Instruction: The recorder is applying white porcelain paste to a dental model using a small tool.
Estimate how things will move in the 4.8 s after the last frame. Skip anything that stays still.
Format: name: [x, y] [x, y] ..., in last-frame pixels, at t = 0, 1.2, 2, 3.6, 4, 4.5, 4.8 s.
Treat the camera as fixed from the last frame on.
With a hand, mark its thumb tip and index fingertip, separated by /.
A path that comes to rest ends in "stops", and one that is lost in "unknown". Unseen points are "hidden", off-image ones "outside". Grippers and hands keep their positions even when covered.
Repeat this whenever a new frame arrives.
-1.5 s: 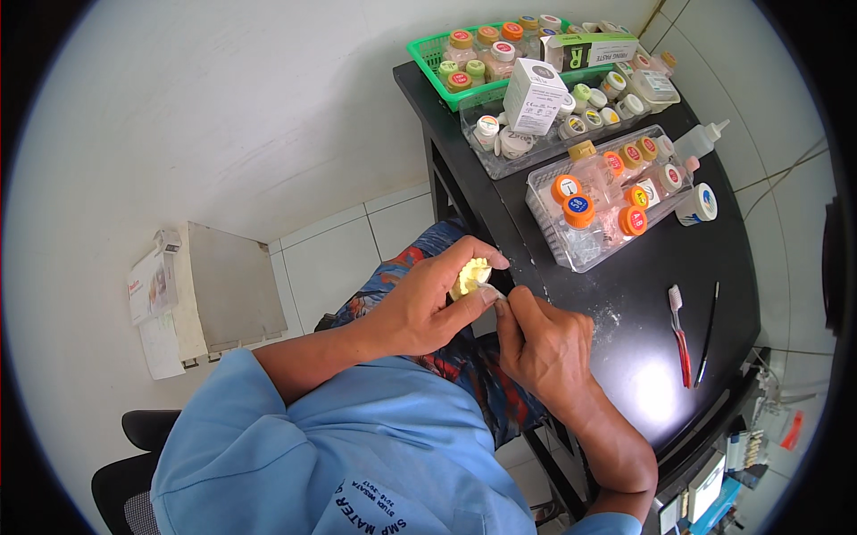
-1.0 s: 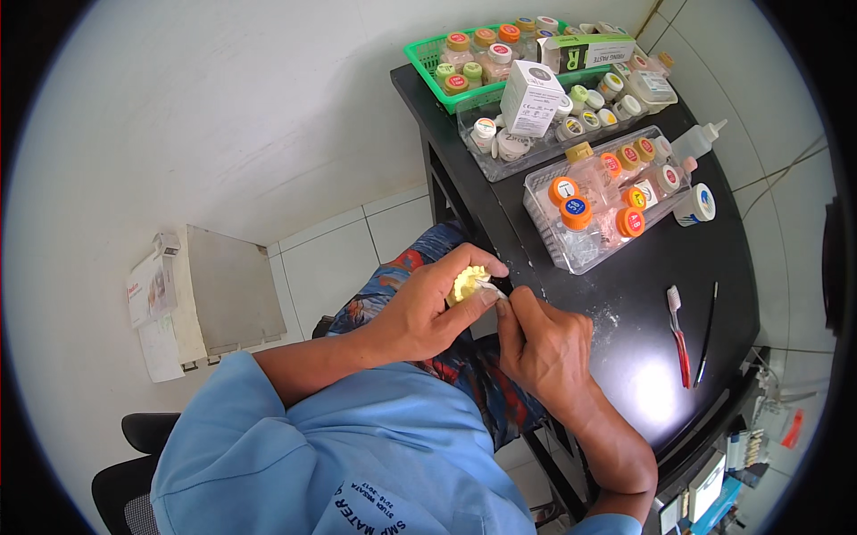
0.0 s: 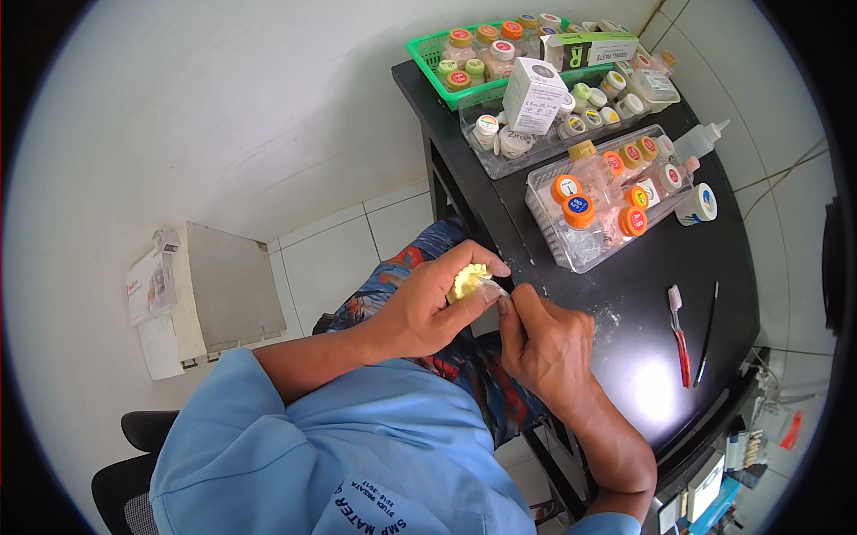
yellow dental model: [470, 281] [462, 274] [465, 268] [493, 284] [491, 282] [488, 277] [477, 253]
small metal sculpting tool: [501, 292] [515, 281] [511, 279] [551, 312] [552, 309] [540, 310] [457, 382]
left hand: [491, 295]/[500, 272] [433, 220]/[503, 258] [428, 218]/[502, 240] [476, 283]/[486, 260] [481, 315]/[487, 251] [479, 314]/[486, 255] [474, 281]/[473, 228]
right hand: [501, 301]/[523, 318] [515, 293]/[526, 303] [515, 293]/[521, 290] [513, 298]/[522, 292] [512, 296]/[523, 288] [515, 299]/[515, 292] [462, 370]/[461, 348]

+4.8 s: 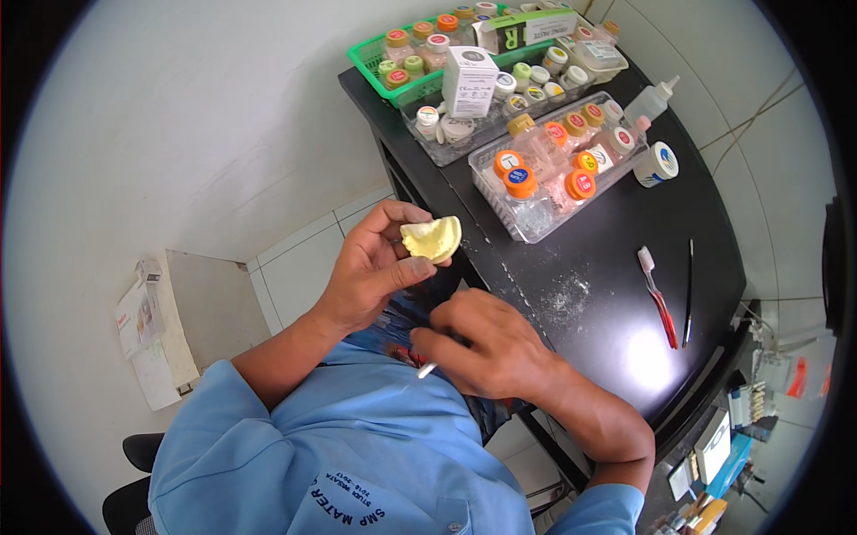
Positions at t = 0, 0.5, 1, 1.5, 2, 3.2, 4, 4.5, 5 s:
yellow dental model: [431, 239] [442, 251] [448, 260] [445, 259] [441, 254] [435, 255] [276, 220] [320, 128] [339, 72]
small metal sculpting tool: [428, 368] [514, 273] [515, 281] [502, 288] [488, 290] [689, 252] stops
left hand: [430, 267]/[426, 217] [444, 286]/[435, 231] [445, 297]/[442, 241] [435, 277]/[450, 222] [436, 275]/[452, 222] [424, 278]/[437, 216] [241, 217]/[279, 188] [331, 118]/[332, 115] [349, 62]/[341, 66]
right hand: [433, 356]/[426, 333] [475, 277]/[484, 265] [476, 271]/[486, 244] [461, 282]/[471, 262] [460, 288]/[453, 269] [664, 274]/[669, 262] [664, 246]/[662, 256] [660, 244]/[662, 256] [656, 253]/[655, 263]

